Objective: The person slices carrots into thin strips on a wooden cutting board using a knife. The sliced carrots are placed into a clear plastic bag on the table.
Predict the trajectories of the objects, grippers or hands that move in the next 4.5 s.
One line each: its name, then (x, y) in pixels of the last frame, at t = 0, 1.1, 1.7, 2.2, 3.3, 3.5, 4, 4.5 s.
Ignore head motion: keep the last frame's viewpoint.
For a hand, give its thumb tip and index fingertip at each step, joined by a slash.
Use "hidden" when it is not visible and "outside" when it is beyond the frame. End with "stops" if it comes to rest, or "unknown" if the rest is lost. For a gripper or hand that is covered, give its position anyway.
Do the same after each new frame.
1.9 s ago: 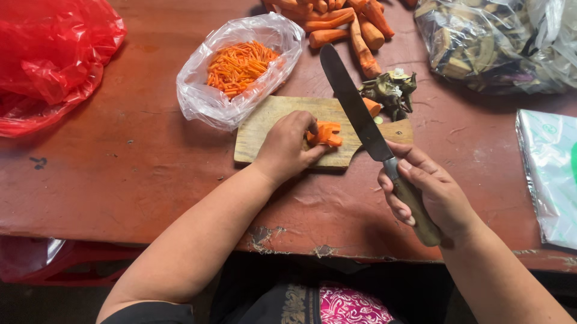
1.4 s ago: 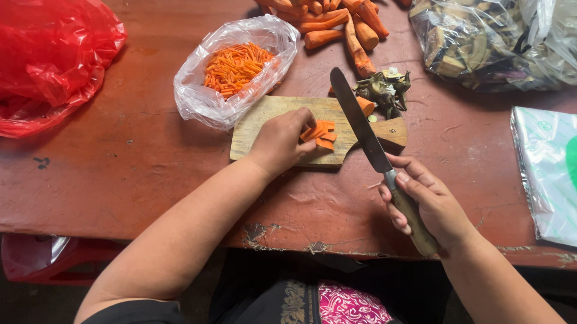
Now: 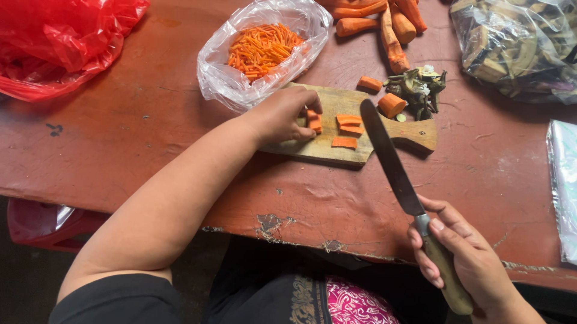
knife with wooden handle: (415, 208) (409, 229) (419, 224) (428, 214) (420, 211) (419, 211) (421, 208) (413, 208)
bunch of cut carrot pieces: (315, 121) (335, 107) (342, 107) hidden (317, 120) (316, 121) (318, 121) (323, 130)
left hand: (313, 133)/(317, 111) (331, 109)/(331, 99) (336, 106)/(335, 102) (329, 128)/(334, 119) (316, 136)/(319, 100) (318, 119)/(318, 109) (313, 129)/(327, 98) (321, 142)/(345, 118)
right hand: (437, 223)/(412, 201) (430, 242)/(404, 217) (441, 241)/(415, 216) (447, 229)/(423, 204) (440, 226)/(417, 206) (438, 225)/(416, 203) (439, 224)/(417, 201) (432, 226)/(411, 201)

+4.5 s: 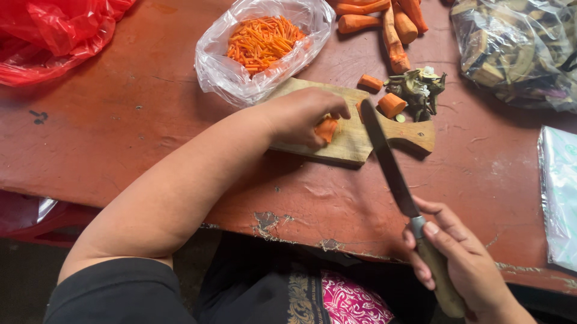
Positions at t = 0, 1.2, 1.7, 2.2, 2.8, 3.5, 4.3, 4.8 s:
knife with wooden handle: (412, 210) (377, 204) (377, 204) (376, 198) (378, 188) (377, 187) (362, 168) (368, 180)
bunch of cut carrot pieces: (325, 129) (338, 134) (338, 133) (334, 131) (336, 125) stops
left hand: (323, 141)/(348, 117) (335, 140)/(336, 127) (336, 139)/(335, 129) (335, 139)/(334, 120) (338, 139)/(331, 129) (334, 137)/(335, 129) stops
right hand: (430, 228)/(410, 202) (393, 219)/(375, 196) (392, 219)/(375, 196) (391, 212)/(375, 192) (390, 202)/(373, 182) (392, 202)/(372, 180) (371, 181)/(359, 166) (380, 196)/(364, 173)

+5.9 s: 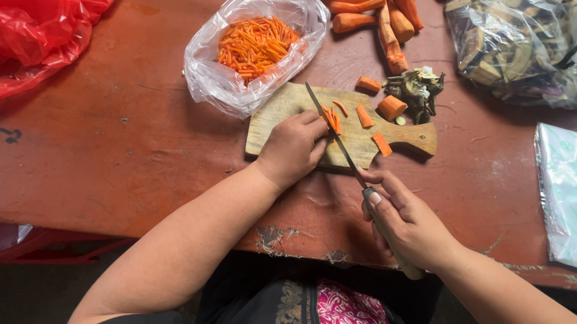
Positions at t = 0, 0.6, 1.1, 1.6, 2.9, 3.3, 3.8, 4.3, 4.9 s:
knife with wooden handle: (362, 183) (361, 178) (350, 165) (357, 175) (355, 173) (341, 155) (344, 162) (352, 175) (348, 165)
right hand: (373, 197)/(357, 176) (372, 192)/(356, 172) (358, 179)/(349, 164) (369, 192)/(352, 169) (366, 185)/(351, 169) (349, 166)/(336, 151) (353, 174)/(342, 161) (363, 189)/(350, 174) (359, 177)/(345, 163)

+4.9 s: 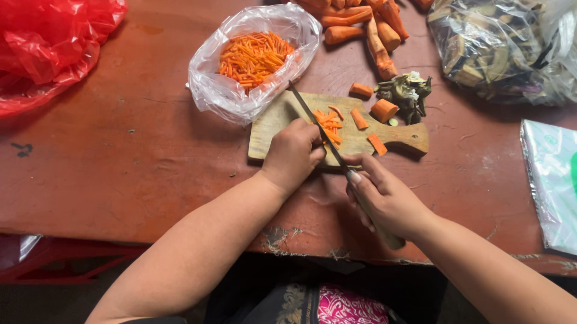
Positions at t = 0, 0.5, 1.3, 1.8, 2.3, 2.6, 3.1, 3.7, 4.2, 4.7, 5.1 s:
knife with wooden handle: (344, 167) (348, 172) (354, 166) (360, 164) (364, 163) (361, 170) (352, 174) (347, 160) (351, 171) stops
left hand: (322, 149)/(317, 140) (321, 151)/(317, 140) (323, 145)/(322, 137) (319, 146)/(319, 139) (327, 147)/(323, 141) (320, 148)/(316, 144) (324, 148)/(320, 145) (324, 147)/(319, 145) (320, 148)/(311, 130) (300, 145)/(302, 126) (306, 146)/(307, 130)
right hand: (355, 177)/(341, 165) (355, 181)/(342, 168) (366, 174)/(351, 163) (373, 173)/(356, 161) (376, 173)/(360, 159) (375, 182)/(358, 169) (363, 186)/(349, 168) (359, 168)/(344, 156) (363, 181)/(348, 166) stops

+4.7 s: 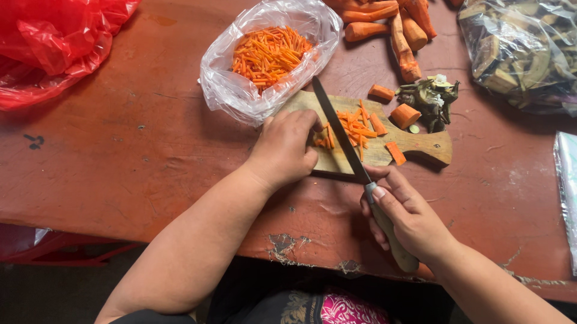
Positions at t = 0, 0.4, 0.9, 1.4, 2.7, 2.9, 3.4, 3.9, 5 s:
knife with wooden handle: (365, 176) (363, 177) (359, 179) (360, 179) (379, 166) (394, 161) (436, 168) (461, 174) (462, 180)
bunch of cut carrot pieces: (351, 129) (350, 129) (346, 130) (348, 130) (367, 126) (361, 140) (369, 145) (360, 132) (360, 132)
narrow carrot slice: (378, 124) (378, 124) (378, 124) (378, 124) (378, 124) (378, 124) (378, 124) (375, 119) (380, 106)
left hand: (311, 147)/(315, 127) (318, 148)/(319, 131) (320, 147)/(317, 129) (320, 147)/(316, 130) (340, 149)/(359, 130) (344, 151)/(353, 135) (372, 121)/(376, 106) (362, 121)/(370, 117) (372, 109)/(382, 104)
right hand: (378, 191)/(363, 173) (374, 190)/(361, 171) (370, 192)/(355, 174) (371, 193)/(358, 175) (388, 202)/(381, 171) (399, 196)/(395, 168) (437, 196)/(434, 164) (463, 204)/(460, 170) (465, 207)/(461, 175)

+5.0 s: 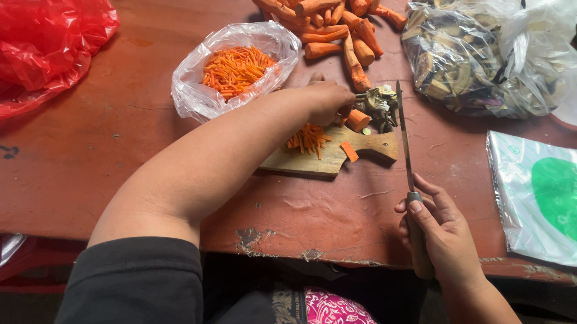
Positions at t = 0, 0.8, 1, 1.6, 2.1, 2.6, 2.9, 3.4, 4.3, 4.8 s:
knife with wooden handle: (411, 181) (399, 183) (345, 202) (341, 196) (332, 199) (331, 195) (327, 197) (330, 199) (328, 195) (322, 187)
flat rectangular carrot slice: (349, 151) hidden hidden (291, 158) (292, 153) (295, 152) (296, 150) (297, 148) (295, 146) hidden
left hand: (335, 122)/(344, 118) (345, 136)/(351, 128) (276, 127)/(276, 121) (292, 155)/(297, 142) (290, 163)/(290, 137) (297, 162)/(293, 154) (297, 159)/(294, 152) (296, 159)/(296, 152) (294, 161)/(294, 156) (295, 160)/(291, 156)
right hand: (414, 205)/(411, 177) (406, 211)/(400, 180) (359, 225)/(345, 196) (353, 214)/(340, 188) (341, 215)/(330, 191) (341, 212)/(330, 188) (336, 215)/(326, 190) (341, 217)/(328, 194) (338, 210)/(324, 191) (333, 202)/(321, 184)

